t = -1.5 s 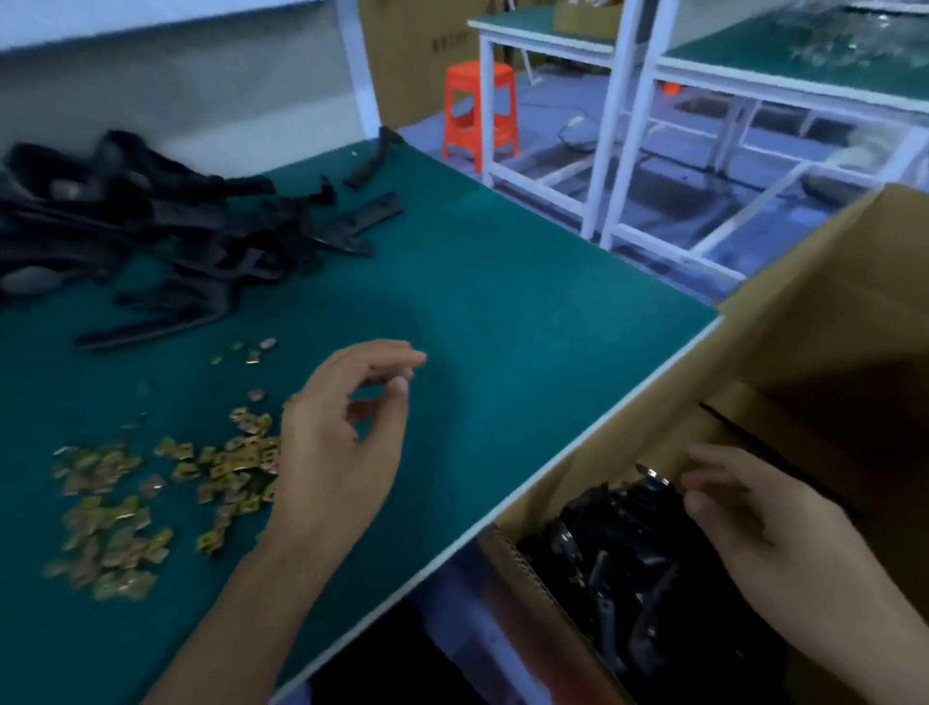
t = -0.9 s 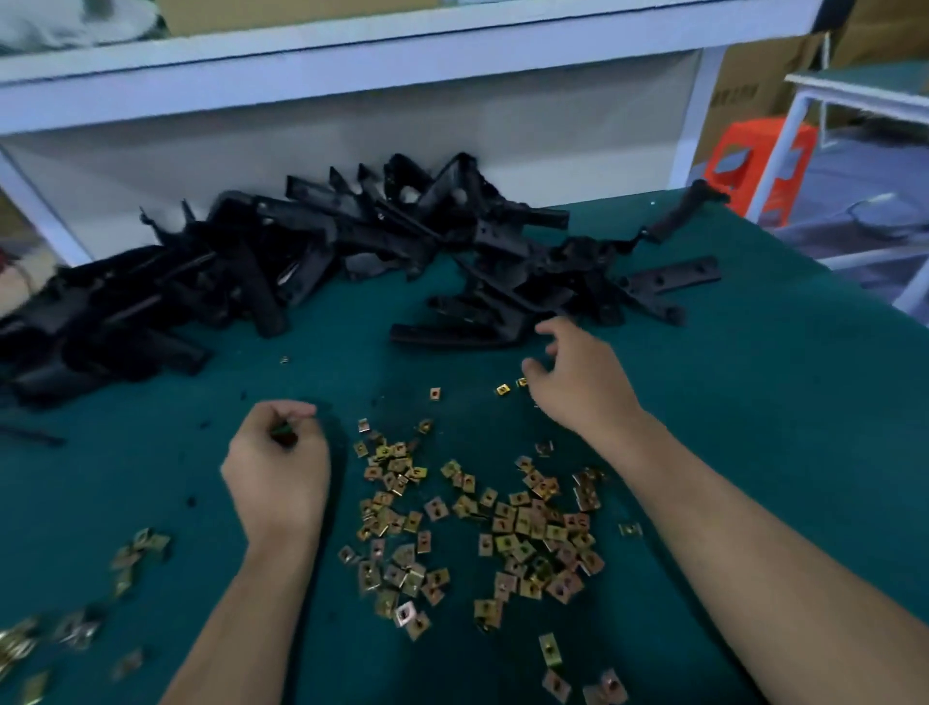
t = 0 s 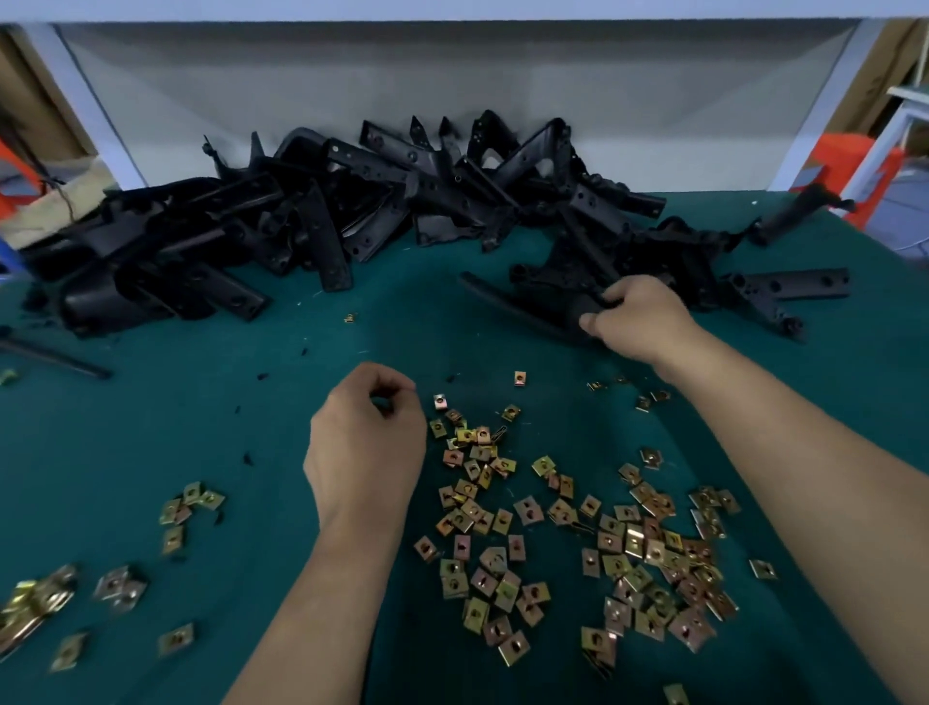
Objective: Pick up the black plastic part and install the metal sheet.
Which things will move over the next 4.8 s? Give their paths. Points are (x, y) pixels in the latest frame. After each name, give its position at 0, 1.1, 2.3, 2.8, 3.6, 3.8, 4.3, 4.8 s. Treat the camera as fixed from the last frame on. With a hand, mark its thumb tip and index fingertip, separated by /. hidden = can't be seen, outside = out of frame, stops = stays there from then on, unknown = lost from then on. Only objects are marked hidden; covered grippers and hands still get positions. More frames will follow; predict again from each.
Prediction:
black angled plastic part: (563, 313) (409, 389) (474, 464) (481, 472) (431, 419) (443, 430) (464, 443) (464, 444)
small brass metal clip: hidden hidden (538, 404) (536, 410) (464, 341) (481, 352) (497, 363) (498, 364)
left hand: (393, 387)/(410, 381) (416, 339)/(399, 350) (506, 433)/(512, 392) (511, 444)/(511, 412) (442, 369)/(434, 350) (459, 381)/(449, 360) (481, 396)/(460, 377) (481, 399)/(457, 383)
right hand: (585, 314)/(600, 300) (484, 521)/(494, 506) (548, 409)/(518, 379) (549, 417)/(541, 386) (474, 530)/(483, 519) (484, 520)/(494, 514) (534, 441)/(515, 416) (534, 412)/(509, 438)

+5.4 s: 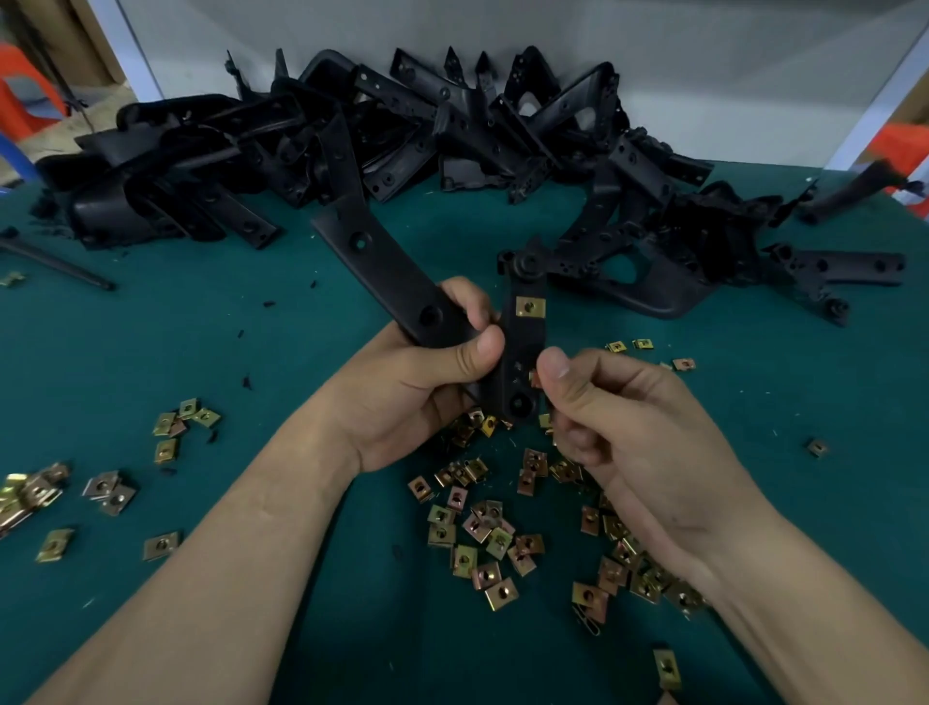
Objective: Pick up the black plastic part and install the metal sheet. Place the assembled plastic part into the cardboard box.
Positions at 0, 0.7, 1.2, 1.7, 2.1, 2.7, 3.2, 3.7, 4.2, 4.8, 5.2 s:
black angled plastic part: (483, 381) (488, 369) (495, 380) (650, 405) hidden outside hidden hidden hidden hidden hidden
black angled plastic part: (665, 289) (665, 289) (665, 289) (665, 289) (665, 289) (665, 289) (665, 289) (680, 291) (703, 291) (461, 310) (480, 343)
small brass metal clip: (530, 307) (528, 296) (538, 306) (712, 348) hidden hidden hidden hidden hidden hidden hidden
small brass metal clip: (536, 378) (525, 362) (531, 371) outside outside hidden hidden hidden hidden hidden hidden
left hand: (510, 346)/(479, 335) (514, 337)/(468, 336) (510, 338)/(485, 328) (554, 325)/(485, 210) outside outside outside (410, 295)/(434, 291) (434, 297)/(452, 289) (481, 276)/(459, 277) (504, 308)/(495, 282)
right hand: (543, 363)/(553, 417) (535, 370)/(537, 399) (539, 377)/(522, 350) (672, 374)/(676, 314) unknown

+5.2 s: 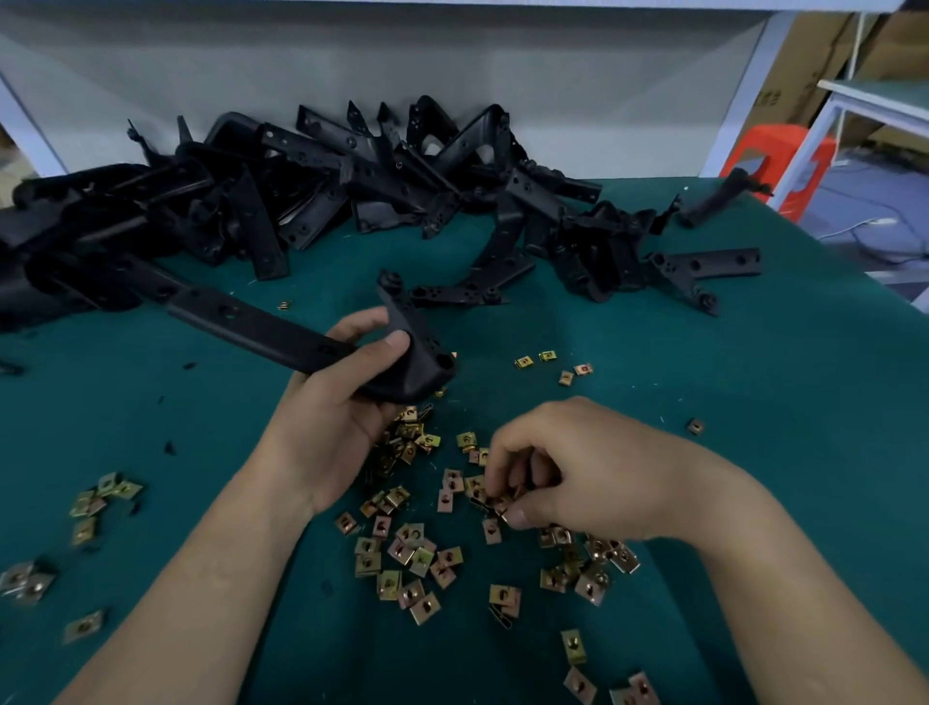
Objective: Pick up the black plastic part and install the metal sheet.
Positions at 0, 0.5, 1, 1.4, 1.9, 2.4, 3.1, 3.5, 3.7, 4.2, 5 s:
black angled plastic part: (392, 378) (409, 402) (420, 417) (416, 415) (416, 418) (417, 415) (422, 419) (426, 432) (428, 437) (426, 434) (400, 390)
small brass metal clip: (502, 510) (492, 451) (480, 382) (484, 368) (486, 367) (487, 376) (481, 368) (479, 366) (477, 363) (480, 365) (419, 316)
left hand: (400, 346)/(392, 323) (414, 367)/(418, 318) (429, 384)/(444, 330) (428, 390)/(438, 328) (421, 381)/(437, 328) (418, 378)/(436, 324) (426, 386)/(443, 327) (435, 399)/(457, 346) (445, 404)/(458, 349) (441, 399)/(464, 332) (405, 355)/(416, 303)
right hand: (499, 514)/(486, 493) (484, 429)/(468, 398) (491, 406)/(476, 363) (499, 383)/(470, 354) (500, 380)/(475, 355) (495, 369)/(474, 371) (497, 383)/(468, 351) (488, 376)/(469, 341) (481, 374)/(472, 339) (484, 379)/(477, 354) (497, 388)/(476, 369)

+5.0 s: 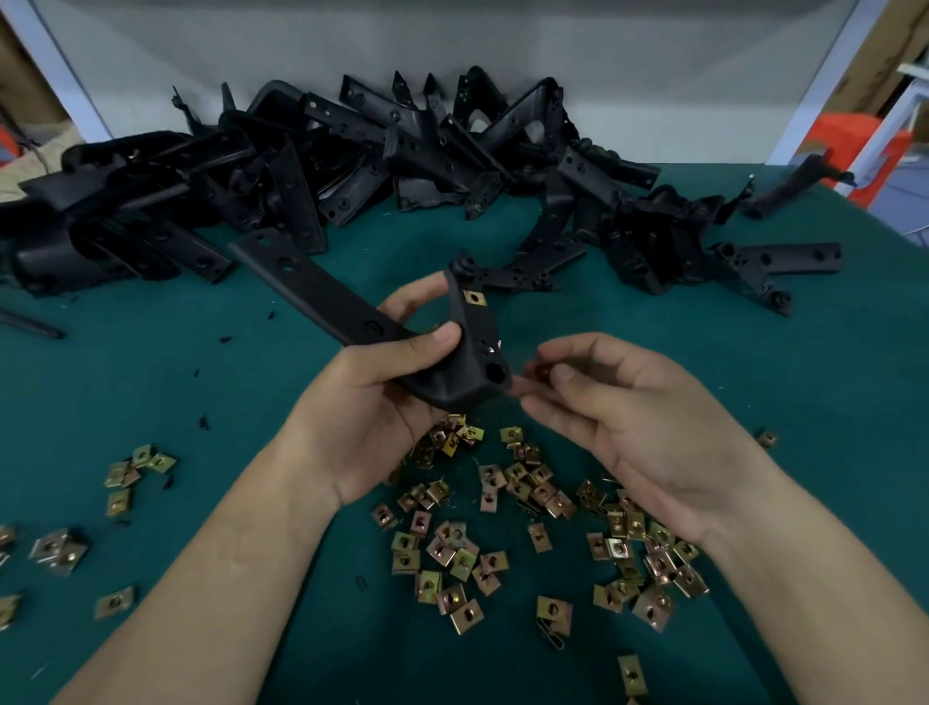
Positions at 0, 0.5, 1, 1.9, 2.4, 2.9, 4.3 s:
black angled plastic part: (446, 378) (453, 383) (451, 385) (468, 396) (470, 405) (461, 387) (479, 379)
small brass metal clip: (475, 298) (480, 300) (479, 303) (496, 312) (502, 323) (494, 314) (508, 311)
small brass metal clip: (543, 372) (519, 368) (526, 368) (525, 369) (525, 390) (505, 374) hidden
left hand: (458, 340)/(471, 283) (462, 346)/(476, 283) (460, 350)/(470, 283) (475, 360)/(491, 293) (475, 373)/(494, 309) (475, 363)/(475, 315) (468, 350)/(468, 287)
right hand: (551, 381)/(530, 360) (537, 382)/(507, 358) (545, 375)/(514, 348) (541, 387)/(524, 349) (536, 399)/(504, 354) (507, 406)/(493, 357) (509, 377)/(495, 391)

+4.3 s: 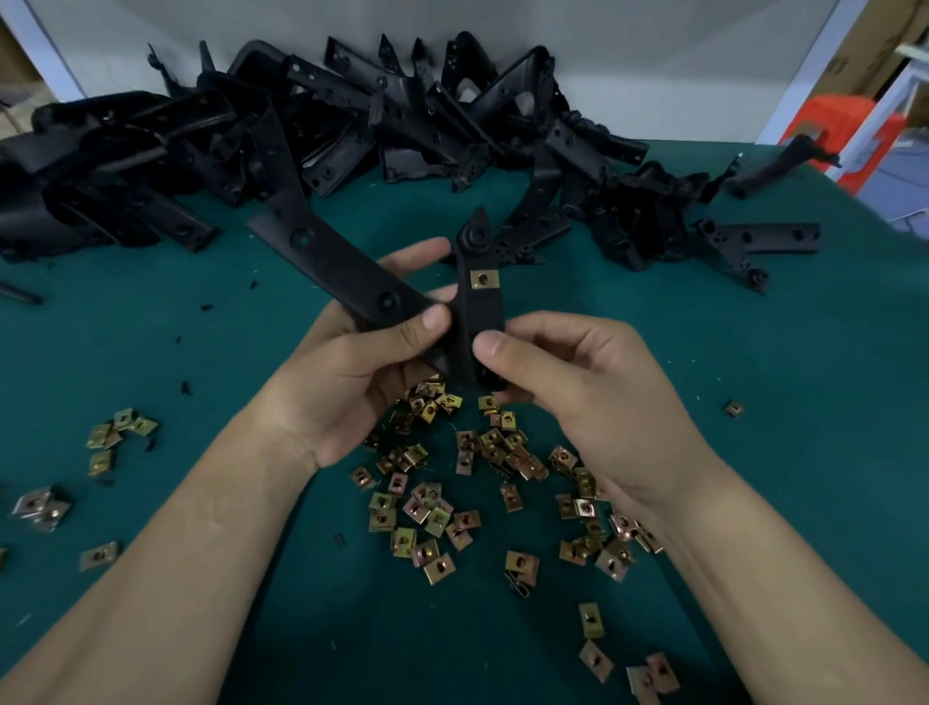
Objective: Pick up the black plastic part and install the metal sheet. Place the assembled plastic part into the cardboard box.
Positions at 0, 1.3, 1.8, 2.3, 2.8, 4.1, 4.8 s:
black angled plastic part: (456, 346) outside outside hidden hidden hidden hidden
black angled plastic part: (517, 244) (517, 244) (517, 244) (517, 244) (508, 240) (395, 326) (413, 346)
left hand: (445, 317)/(448, 256) outside outside (863, 515)/outside (325, 278)/(327, 245) (403, 293)/(380, 264) (418, 296)/(404, 293)
right hand: (483, 343)/(470, 357) outside outside outside (463, 261)/(464, 232) (460, 493)/(436, 426) (479, 366)/(453, 366)

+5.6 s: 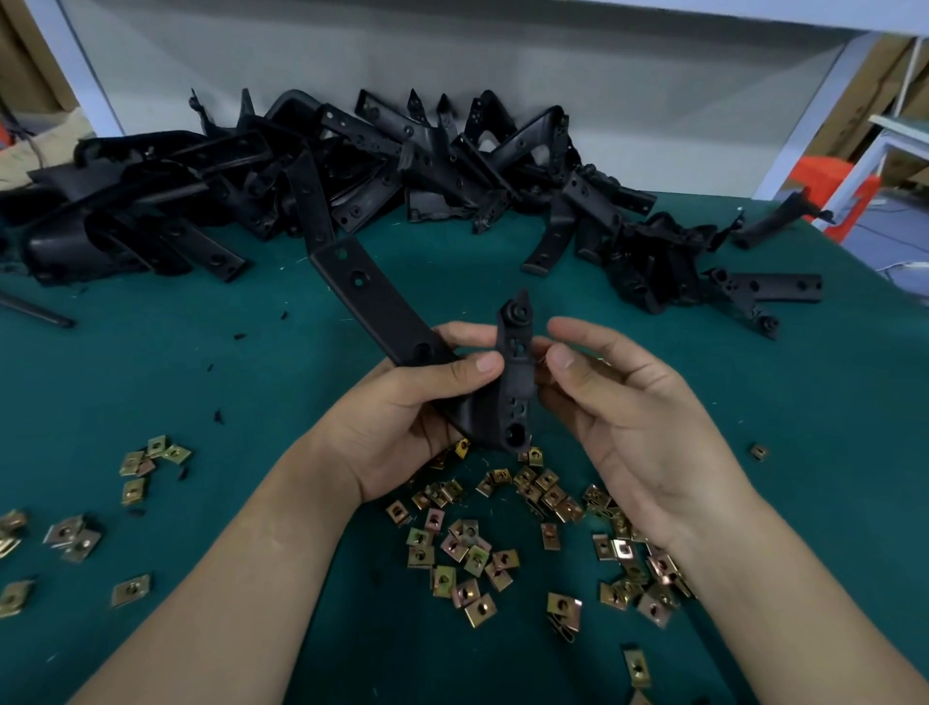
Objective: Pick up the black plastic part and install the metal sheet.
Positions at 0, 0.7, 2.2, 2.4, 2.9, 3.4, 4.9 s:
black angled plastic part: (476, 413) (479, 425) (451, 395) (453, 398) (451, 399) (447, 390) (459, 413)
small brass metal clip: (543, 360) (540, 362) (493, 324) (496, 327) (496, 329) (487, 310) (503, 325)
small brass metal clip: hidden hidden (528, 433) (516, 451) (493, 486) (517, 417) (520, 386)
left hand: (501, 363)/(515, 338) (501, 370)/(508, 362) (483, 351)/(477, 301) (486, 354)/(479, 303) (485, 357)/(481, 304) (473, 344)/(478, 295) (488, 367)/(486, 328)
right hand: (559, 361)/(549, 329) (550, 373)/(533, 332) (529, 427)/(509, 429) (518, 450)/(497, 452) (486, 494)/(492, 486) (503, 435)/(504, 414) (529, 361)/(527, 404)

